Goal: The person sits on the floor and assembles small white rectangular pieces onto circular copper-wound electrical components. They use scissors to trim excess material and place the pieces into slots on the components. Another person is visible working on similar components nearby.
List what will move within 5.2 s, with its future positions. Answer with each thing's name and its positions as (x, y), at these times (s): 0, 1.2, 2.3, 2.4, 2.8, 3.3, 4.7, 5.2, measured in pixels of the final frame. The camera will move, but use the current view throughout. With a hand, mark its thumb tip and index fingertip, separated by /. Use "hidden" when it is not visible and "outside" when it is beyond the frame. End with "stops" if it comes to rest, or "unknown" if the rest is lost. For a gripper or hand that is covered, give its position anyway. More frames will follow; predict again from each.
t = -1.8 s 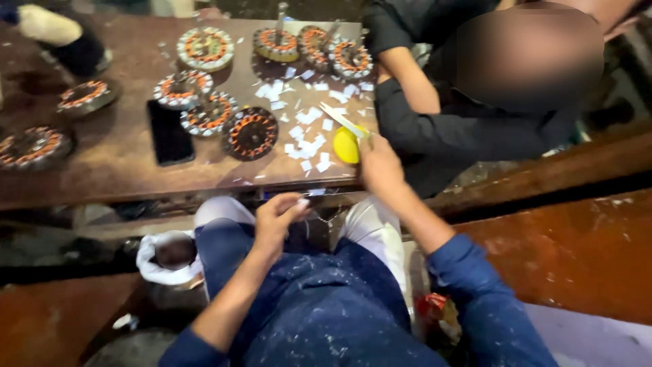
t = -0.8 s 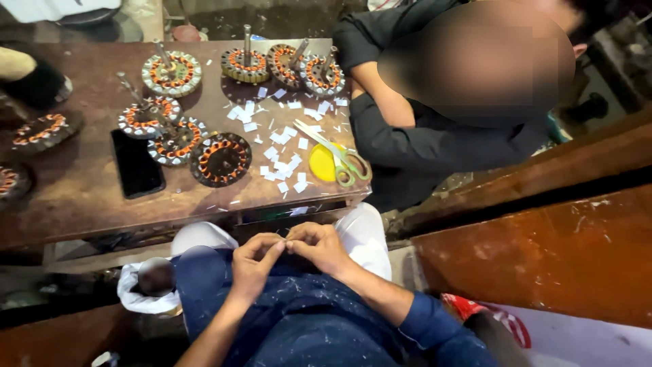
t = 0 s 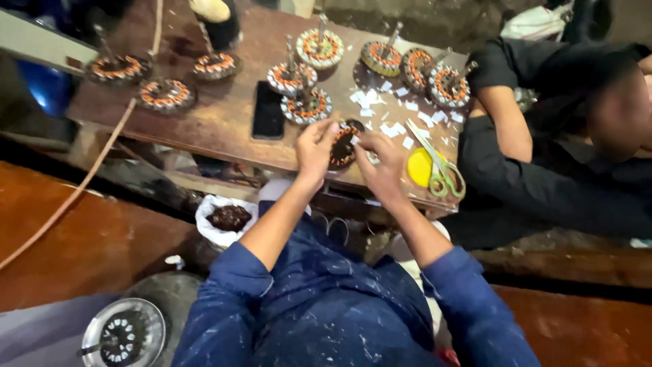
dark copper-wound stator: (342, 146) (344, 151) (339, 163) (340, 158) (343, 156) stops
small white paper piece: hidden hidden hidden hidden hidden (363, 154) hidden (351, 139)
left hand: (334, 129)/(335, 125) (339, 138)/(348, 132) (339, 142)/(337, 137) (338, 137)/(334, 133) (344, 138)/(338, 128) (356, 157)/(356, 149) (343, 137)/(347, 130) (339, 140)/(341, 136)
right hand: (359, 149)/(361, 145) (354, 140)/(356, 138) (373, 127)/(376, 118) (392, 137)/(394, 131) (374, 162)/(374, 154) (368, 155)/(365, 148) (358, 136)/(360, 132) (354, 137)/(357, 123)

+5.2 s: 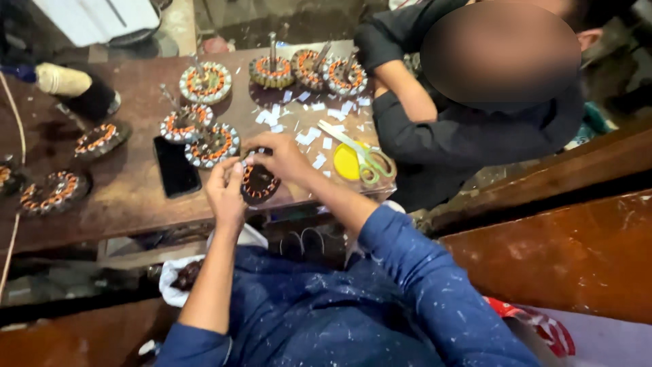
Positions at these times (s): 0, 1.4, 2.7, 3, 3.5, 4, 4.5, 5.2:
left hand: (237, 167)/(239, 161) (224, 168)/(225, 160) (233, 168)/(235, 154) (235, 170)/(239, 154) (236, 165)/(230, 162) (234, 170)/(228, 163) (234, 168)/(234, 158) (233, 167)/(228, 160)
right hand: (248, 160)/(244, 145) (287, 151)/(285, 146) (240, 163)/(237, 156) (249, 164)/(249, 160) (305, 152)/(299, 148) (282, 168)/(276, 164) (244, 169)/(233, 162) (253, 157)/(253, 142)

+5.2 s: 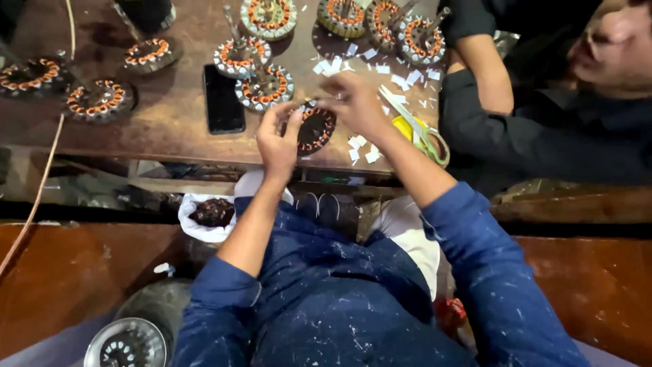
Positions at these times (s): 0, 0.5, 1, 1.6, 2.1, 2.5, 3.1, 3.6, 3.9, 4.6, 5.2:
dark copper-wound stator: (311, 127) (312, 124) (315, 115) (309, 119) (314, 119) (315, 122) (316, 115) (316, 124) (316, 124) (309, 124) (318, 117)
left hand: (299, 111)/(295, 102) (300, 108)/(292, 102) (293, 110)/(297, 98) (296, 107)/(304, 95) (297, 106)/(305, 94) (298, 109)/(306, 96) (300, 106)/(307, 93) (300, 108)/(309, 97) (305, 106)/(299, 100) (295, 110)/(290, 100) (320, 121)/(308, 98)
right hand: (322, 105)/(326, 89) (361, 141)/(352, 131) (336, 120)/(335, 111) (310, 101)/(313, 99) (317, 102)/(317, 97) (314, 103)/(314, 98) (316, 107)/(315, 101) (318, 104)/(324, 93) (407, 63)/(476, 46) (368, 133)/(358, 123) (352, 122)/(354, 111)

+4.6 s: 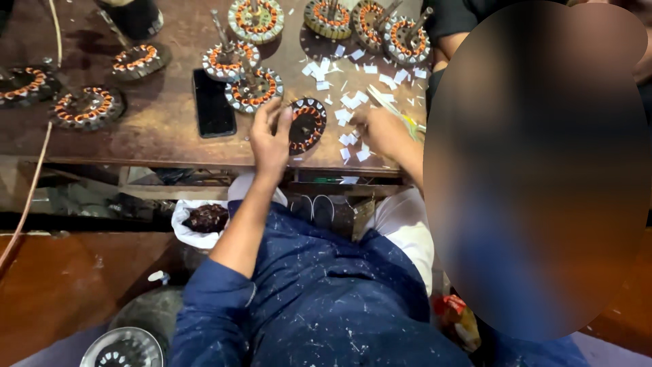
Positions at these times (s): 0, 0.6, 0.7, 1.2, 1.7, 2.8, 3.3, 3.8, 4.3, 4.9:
dark copper-wound stator: (302, 125) (310, 119) (311, 115) (307, 122) (314, 117) (311, 122) (313, 121) (309, 123) stops
small white paper piece: hidden (345, 116) (329, 119) (316, 128) (322, 116) hidden hidden hidden hidden hidden
left hand: (287, 113)/(282, 103) (312, 122)/(300, 100) (319, 129)/(312, 110) (318, 131)/(312, 122) (319, 122)/(318, 113) (305, 109)/(300, 96) (294, 105)/(294, 98) (304, 105)/(307, 108) (297, 108)/(299, 92) (293, 110)/(299, 99)
right hand: (363, 132)/(352, 123) (345, 122)/(347, 110) (332, 120)/(331, 111) (324, 123)/(318, 124) (327, 116)/(324, 112) (322, 106)/(325, 96) (366, 137)/(363, 127) (313, 125)/(313, 110) (316, 106)/(316, 101) (306, 114)/(307, 108)

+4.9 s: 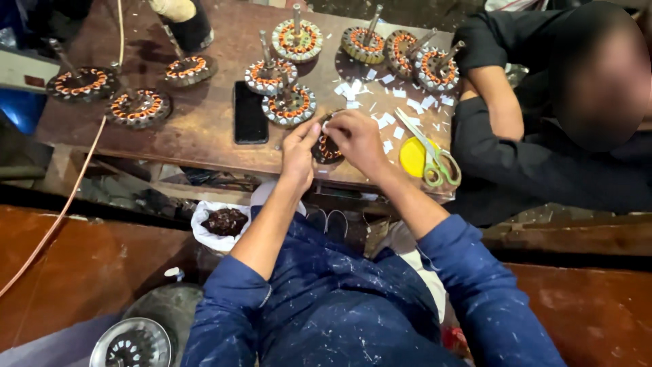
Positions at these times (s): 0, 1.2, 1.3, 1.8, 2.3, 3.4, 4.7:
small white paper piece: hidden hidden hidden hidden (338, 129) (321, 121) hidden
left hand: (316, 125)/(323, 116) (318, 126)/(319, 119) (324, 125)/(319, 117) (335, 125)/(323, 108) (334, 123)/(337, 124) (318, 122)/(323, 111) (327, 124)/(323, 114)
right hand: (329, 129)/(330, 124) (386, 133)/(382, 127) (393, 148)/(383, 138) (382, 157)/(386, 135) (343, 140)/(347, 125) (328, 124)/(331, 119) (386, 138)/(378, 128)

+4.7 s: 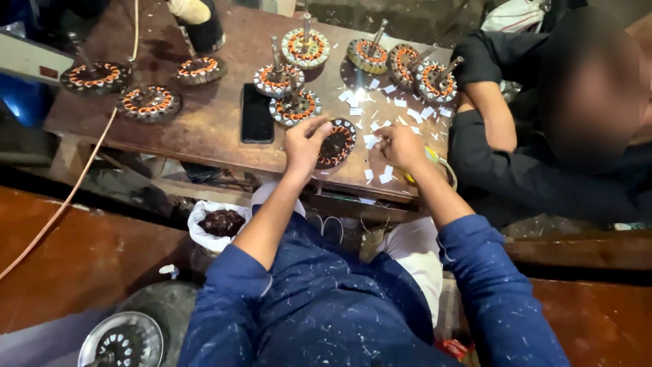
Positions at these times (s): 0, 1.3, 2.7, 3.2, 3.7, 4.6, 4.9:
dark copper-wound stator: (333, 144) (327, 136) (333, 135) (332, 141) (331, 138) (330, 137) (327, 129)
small white paper piece: hidden hidden hidden (336, 131) (338, 128) (323, 123) hidden
left hand: (329, 126)/(325, 116) (319, 120)/(325, 107) (322, 121)/(316, 115) (333, 127)/(336, 129) (327, 124)/(335, 121) (318, 126)/(323, 116) (316, 122)/(321, 112)
right hand: (385, 143)/(378, 133) (333, 118)/(333, 115) (368, 159)/(364, 154) (337, 143)/(343, 126) (343, 137)/(343, 130) (329, 123)/(333, 118) (326, 126)/(327, 119)

